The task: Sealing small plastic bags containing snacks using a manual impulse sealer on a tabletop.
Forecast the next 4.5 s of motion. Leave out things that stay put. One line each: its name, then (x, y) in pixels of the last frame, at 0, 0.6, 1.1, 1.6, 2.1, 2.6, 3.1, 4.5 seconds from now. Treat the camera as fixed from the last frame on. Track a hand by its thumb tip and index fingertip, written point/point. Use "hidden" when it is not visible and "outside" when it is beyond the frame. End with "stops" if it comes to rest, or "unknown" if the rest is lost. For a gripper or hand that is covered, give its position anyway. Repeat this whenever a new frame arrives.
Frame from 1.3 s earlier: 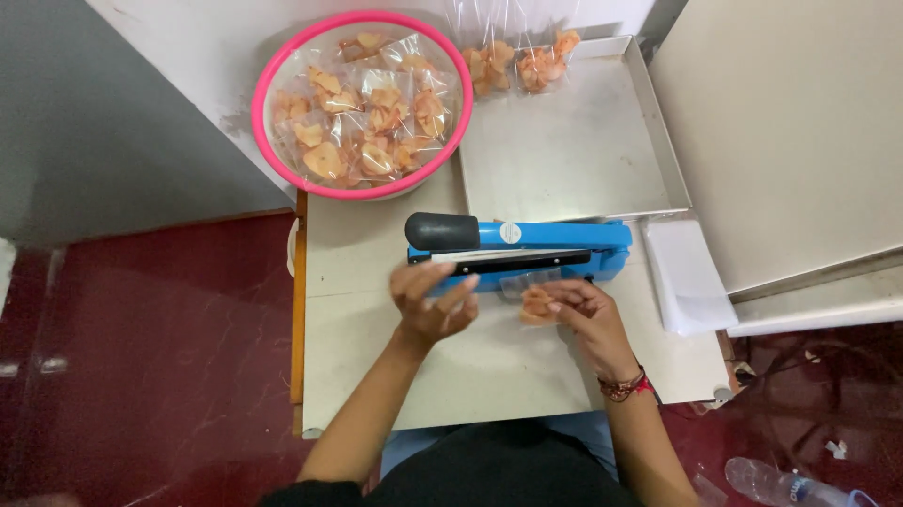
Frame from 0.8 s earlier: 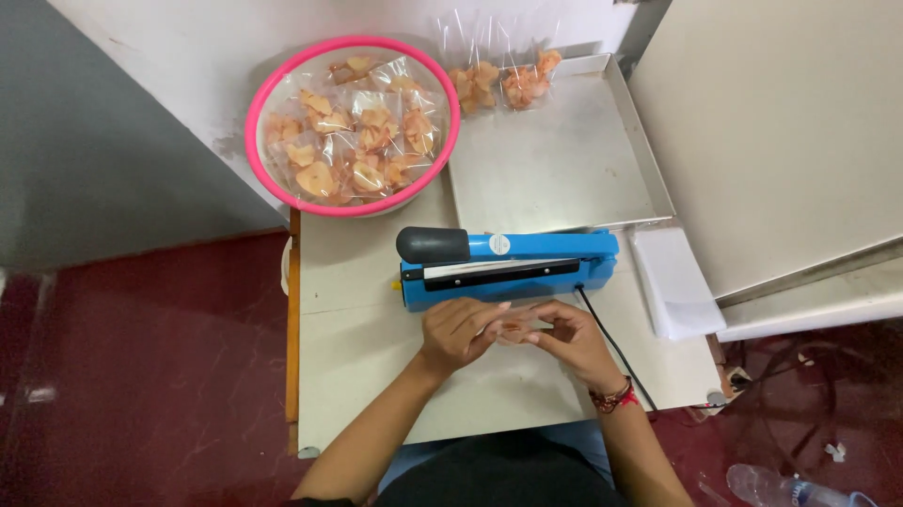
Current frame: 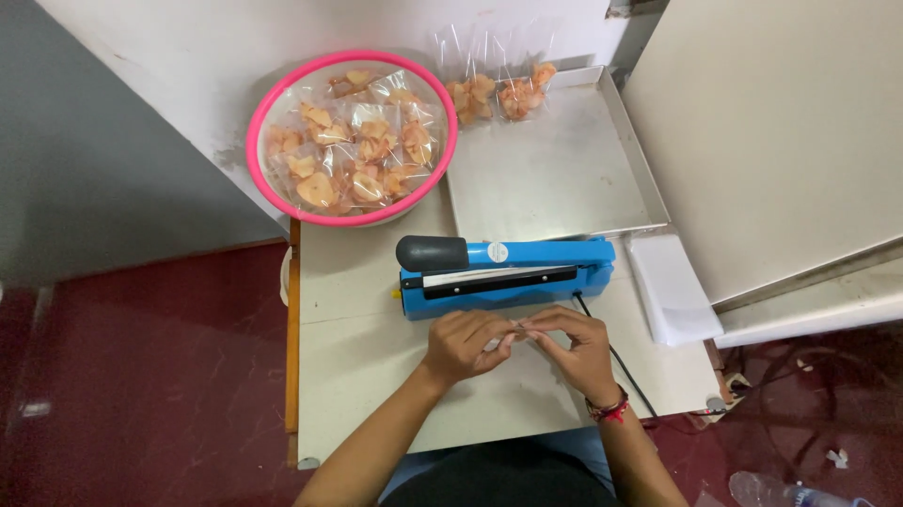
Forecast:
small clear plastic bag of chips: (518, 332) (517, 334) (522, 336) (524, 333) (524, 335) (526, 342) (519, 348) (474, 358)
left hand: (515, 335)/(514, 325) (519, 335)/(512, 329) (519, 332)/(512, 331) (522, 335)/(519, 329) (522, 337)/(518, 333) (523, 339)/(527, 335) (519, 339)/(522, 336) (482, 353)/(471, 339)
right hand: (528, 329)/(522, 326) (523, 332)/(519, 332) (533, 328)/(529, 329) (539, 327)/(535, 327) (533, 332)/(530, 332) (540, 334)/(535, 332) (534, 336)/(533, 338) (602, 331)/(581, 318)

